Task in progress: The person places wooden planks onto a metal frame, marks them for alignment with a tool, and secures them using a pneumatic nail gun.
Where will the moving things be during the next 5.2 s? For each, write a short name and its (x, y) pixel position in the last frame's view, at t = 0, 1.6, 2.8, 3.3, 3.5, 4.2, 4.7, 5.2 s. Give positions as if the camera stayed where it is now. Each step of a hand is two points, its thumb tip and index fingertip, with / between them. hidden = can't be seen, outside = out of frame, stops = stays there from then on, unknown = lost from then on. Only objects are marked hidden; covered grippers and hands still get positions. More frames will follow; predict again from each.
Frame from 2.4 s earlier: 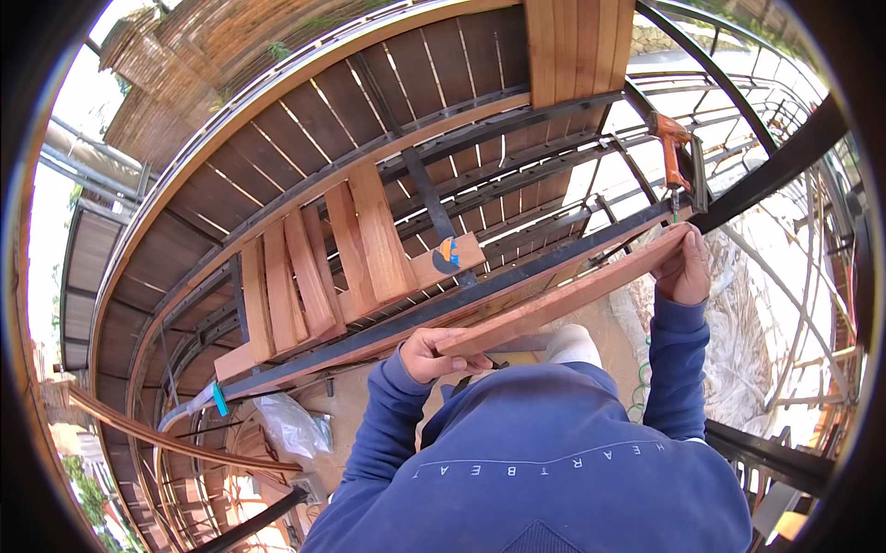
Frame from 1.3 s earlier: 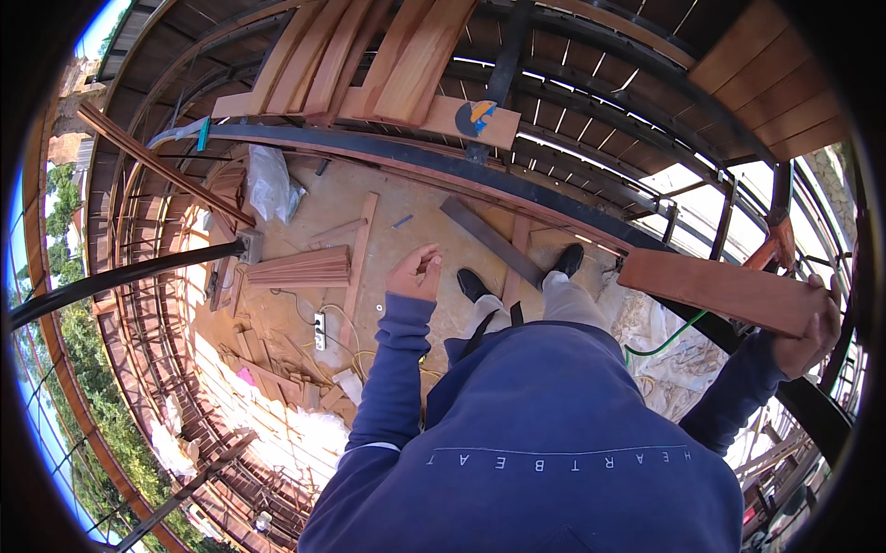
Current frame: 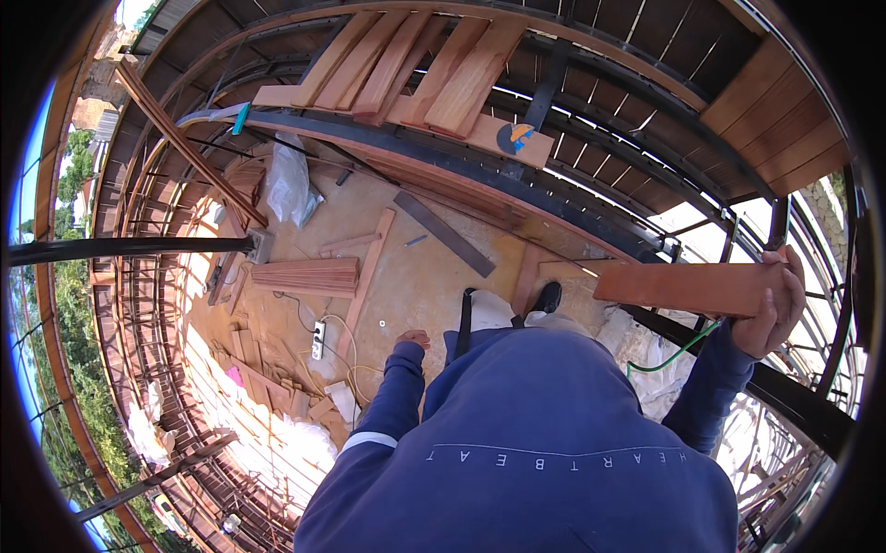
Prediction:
reddish wooden plank: (689, 288) (702, 45) (706, 57) (739, 57) (733, 57) (730, 55) (715, 75) (718, 72)
left hand: (425, 334)/(426, 331) (694, 54)/(691, 44) (702, 67)/(698, 57) (737, 7)/outside (735, 9)/(735, 1) (735, 9)/(732, 4) (741, 12)/(741, 7) (744, 14)/(744, 9)
right hand: (768, 298)/(786, 266) (663, 248)/(668, 245) (662, 247)/(667, 253) (663, 246)/(667, 250) (664, 246)/(667, 250) (665, 246)/(667, 250) (646, 221)/(647, 219) (512, 154)/(521, 126)

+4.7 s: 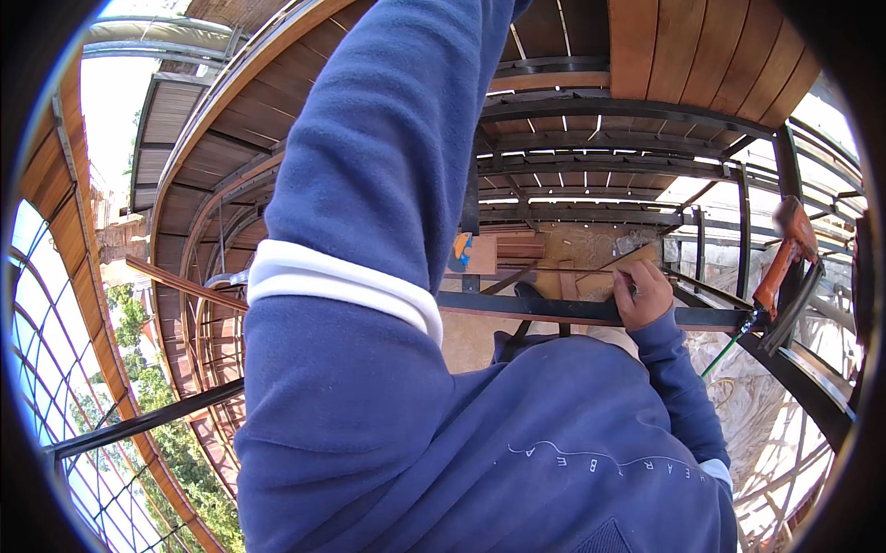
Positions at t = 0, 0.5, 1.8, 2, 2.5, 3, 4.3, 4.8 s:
reddish wooden plank: (631, 44) (632, 37) (631, 10) (632, 7) (636, 10) (621, 6) (634, 30) (624, 9)
dark flat spacer piece: (455, 261) hidden (550, 170) (657, 65) outside outside hidden outside
right hand: (617, 276)/(619, 271) (465, 262)/(462, 228) (548, 168)/(540, 159) (662, 88)/(663, 74) outside outside (532, 242)/(530, 225) (464, 275)/(459, 263)

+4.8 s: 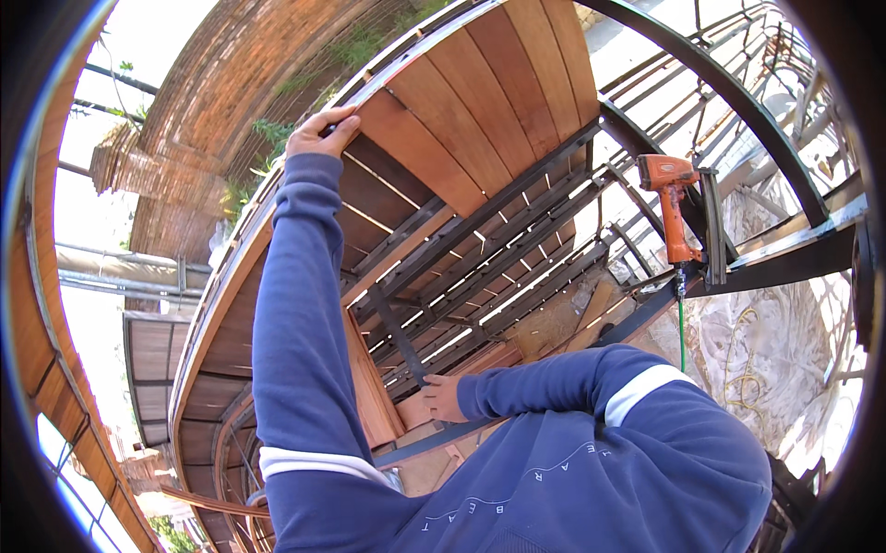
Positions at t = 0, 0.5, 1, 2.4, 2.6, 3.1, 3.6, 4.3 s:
reddish wooden plank: (419, 155) (418, 159) (421, 154) (415, 152) (417, 152) (421, 152) (414, 164) (388, 278)
dark spacer piece with blue and orange label: (428, 398) (436, 347) (494, 199) (491, 194) (493, 193) (493, 195) (494, 198) (485, 202)
left hand: (356, 117)/(350, 107) (343, 127)/(341, 114) (359, 122)/(353, 112) (394, 158)/(357, 107) (392, 157)/(357, 106) (419, 182)/(370, 161) (435, 201)/(428, 195) (428, 304)/(420, 292)
right hand: (444, 416)/(436, 409) (438, 334)/(435, 336) (497, 206)/(503, 202) (492, 203)/(497, 194) (491, 197)/(496, 190) (493, 201)/(498, 192) (495, 203)/(501, 196) (488, 205)/(485, 192)

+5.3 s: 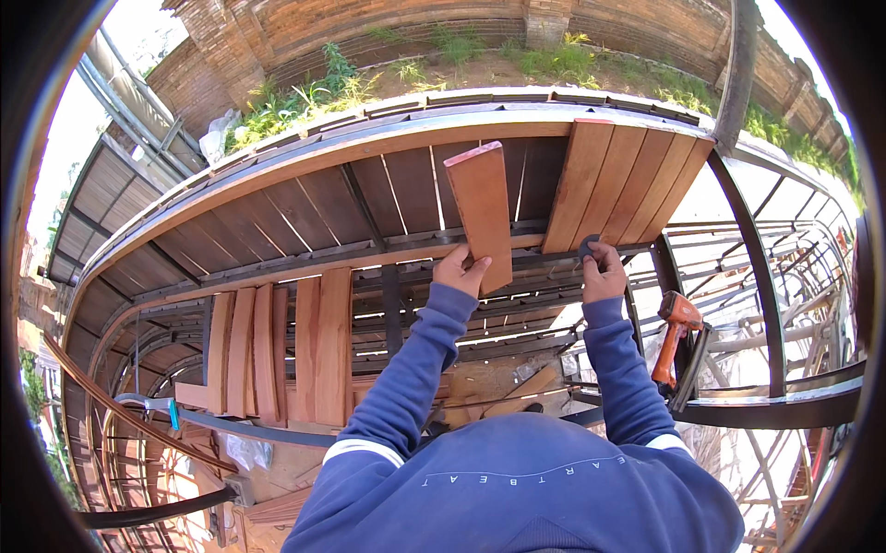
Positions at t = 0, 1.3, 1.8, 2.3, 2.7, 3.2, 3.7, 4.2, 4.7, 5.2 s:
reddish wooden plank: (483, 214) (546, 186) (547, 187) (549, 185) (549, 183) (548, 182) (548, 181) (547, 181) (530, 186) (531, 186)
dark flat spacer piece: hidden hidden hidden (553, 292) (545, 247) (540, 253) (540, 251) (540, 252) (542, 256) hidden
dark spacer piece with blue and orange label: (588, 249) (581, 136) (577, 141) stops
left hand: (486, 260)/(483, 247) (533, 131)/(531, 118) (537, 131)/(534, 121) (531, 136)/(531, 117) (527, 133)/(528, 116) (528, 133)/(528, 116) (528, 145)/(532, 118) (512, 173)/(539, 116) stops
right hand: (587, 257)/(590, 245) (574, 153)/(579, 151) (566, 149)/(572, 146) (560, 280)/(556, 269) (547, 253)/(552, 249) (537, 251)/(543, 247) (537, 254)/(543, 248) (535, 255)/(543, 249) (522, 262)/(548, 249) (510, 254)/(565, 232)

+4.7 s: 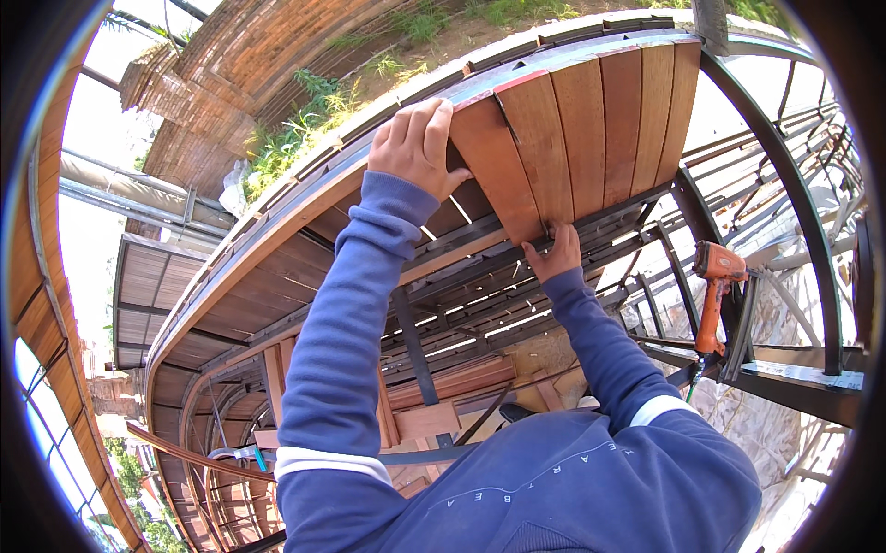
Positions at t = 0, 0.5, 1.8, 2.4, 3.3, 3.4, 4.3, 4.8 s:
orange pneumatic nail gun: (717, 293) (717, 293) (718, 279) (668, 337) (537, 285) (538, 288) (520, 224) (511, 210)
left hand: (464, 172)/(451, 102) (463, 171)/(450, 103) (479, 168)/(448, 96) (478, 166)/(450, 95) (483, 170)/(454, 99) (482, 168)/(453, 98) (435, 127)/(453, 98) (437, 121)/(459, 98)
right hand: (528, 245)/(552, 223) (513, 241)/(563, 202) (699, 294)/(731, 281) (651, 362)/(649, 330) (564, 294)/(553, 260) (563, 294)/(554, 260) (547, 233)/(546, 192) (540, 211)/(540, 187)

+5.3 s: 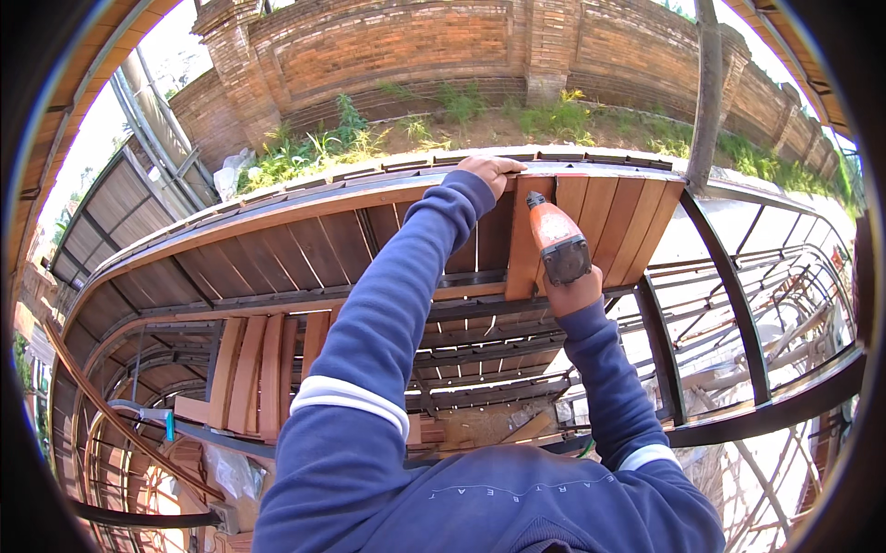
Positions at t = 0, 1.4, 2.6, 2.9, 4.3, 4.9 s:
orange pneumatic nail gun: (558, 241) (597, 386) (605, 413) stops
dark flat spacer piece: (534, 289) (534, 289) (534, 289) (534, 289) (532, 323) (500, 423)
left hand: (500, 174)/(521, 166) (442, 316)/(451, 298) (388, 453)/(391, 443) (394, 454)/(383, 439) (398, 452)/(378, 437) (382, 447)/(365, 435)
right hand: (547, 273)/(551, 250) (590, 388)/(594, 374) (557, 258)/(567, 261) (549, 188)/(558, 193) (530, 320)/(534, 324) (502, 420)/(507, 424)

